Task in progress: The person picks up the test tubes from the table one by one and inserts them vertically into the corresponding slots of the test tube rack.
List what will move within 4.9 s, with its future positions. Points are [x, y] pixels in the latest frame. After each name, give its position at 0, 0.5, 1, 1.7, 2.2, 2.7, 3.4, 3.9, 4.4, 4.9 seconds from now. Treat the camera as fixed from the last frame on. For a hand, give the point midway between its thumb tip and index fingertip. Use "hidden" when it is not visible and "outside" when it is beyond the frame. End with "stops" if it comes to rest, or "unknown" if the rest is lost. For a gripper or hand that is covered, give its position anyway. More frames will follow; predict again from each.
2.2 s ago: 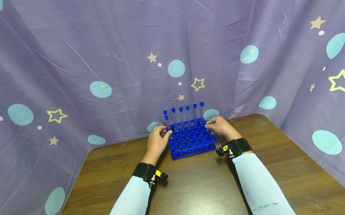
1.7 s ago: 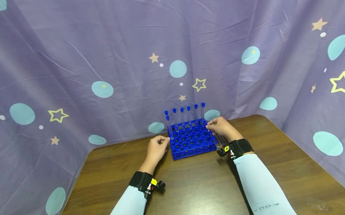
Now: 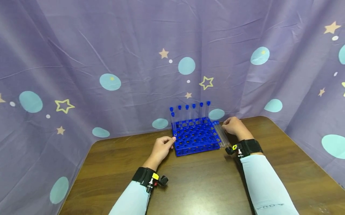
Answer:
clear test tube with blue cap: [224, 133] [225, 133] [225, 133] [226, 133] [227, 124] [220, 114] [195, 112] [183, 116] [182, 122] [181, 123]
right hand: [220, 126] [219, 129] [221, 131] [220, 131] [220, 122] [215, 110] [191, 110] [179, 113] [177, 119] [177, 121]

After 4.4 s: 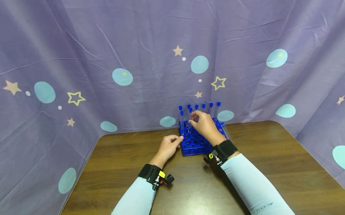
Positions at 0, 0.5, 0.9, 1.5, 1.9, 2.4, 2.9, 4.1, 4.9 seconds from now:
right hand: [186, 119] [186, 120] [186, 121] [200, 117] [216, 112] [226, 119] [225, 128] [224, 132] [225, 133]

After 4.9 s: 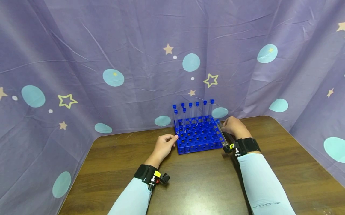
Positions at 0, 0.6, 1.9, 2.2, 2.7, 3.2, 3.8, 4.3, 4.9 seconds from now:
clear test tube with blue cap: [224, 133] [227, 124] [203, 108] [196, 113] [193, 119] stops
right hand: [219, 130] [221, 122] [199, 104] [192, 110] [188, 117] [187, 117] [188, 119] [198, 112] [215, 106]

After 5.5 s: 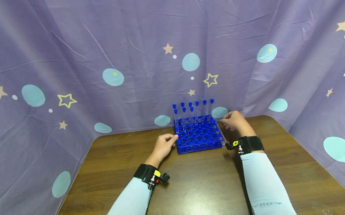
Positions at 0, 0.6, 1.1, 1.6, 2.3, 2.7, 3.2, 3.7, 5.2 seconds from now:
clear test tube with blue cap: [221, 132] [221, 132] [223, 132] [226, 132] [228, 128] [224, 116] [213, 105] [202, 111] [198, 118]
right hand: [218, 122] [216, 127] [217, 128] [221, 130] [223, 124] [218, 111] [211, 100] [199, 107] [195, 119]

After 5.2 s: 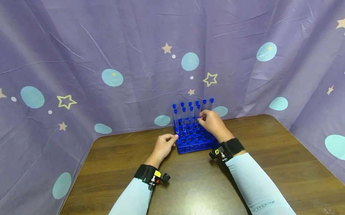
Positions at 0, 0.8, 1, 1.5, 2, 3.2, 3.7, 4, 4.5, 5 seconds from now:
clear test tube with blue cap: [220, 132] [220, 132] [220, 132] [220, 132] [220, 132] [223, 133] [223, 133] [225, 124] [219, 108] [212, 106]
right hand: [195, 119] [204, 113] [210, 111] [216, 117] [214, 123] [215, 128] [215, 126] [217, 118] [216, 101] [209, 100]

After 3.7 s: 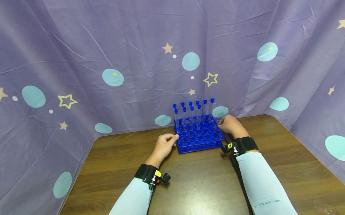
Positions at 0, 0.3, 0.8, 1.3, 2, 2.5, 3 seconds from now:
clear test tube with blue cap: [224, 133] [225, 124] [220, 108] [212, 106] [206, 115] stops
right hand: [215, 126] [218, 118] [216, 101] [210, 100] [203, 110] [204, 113] [204, 115]

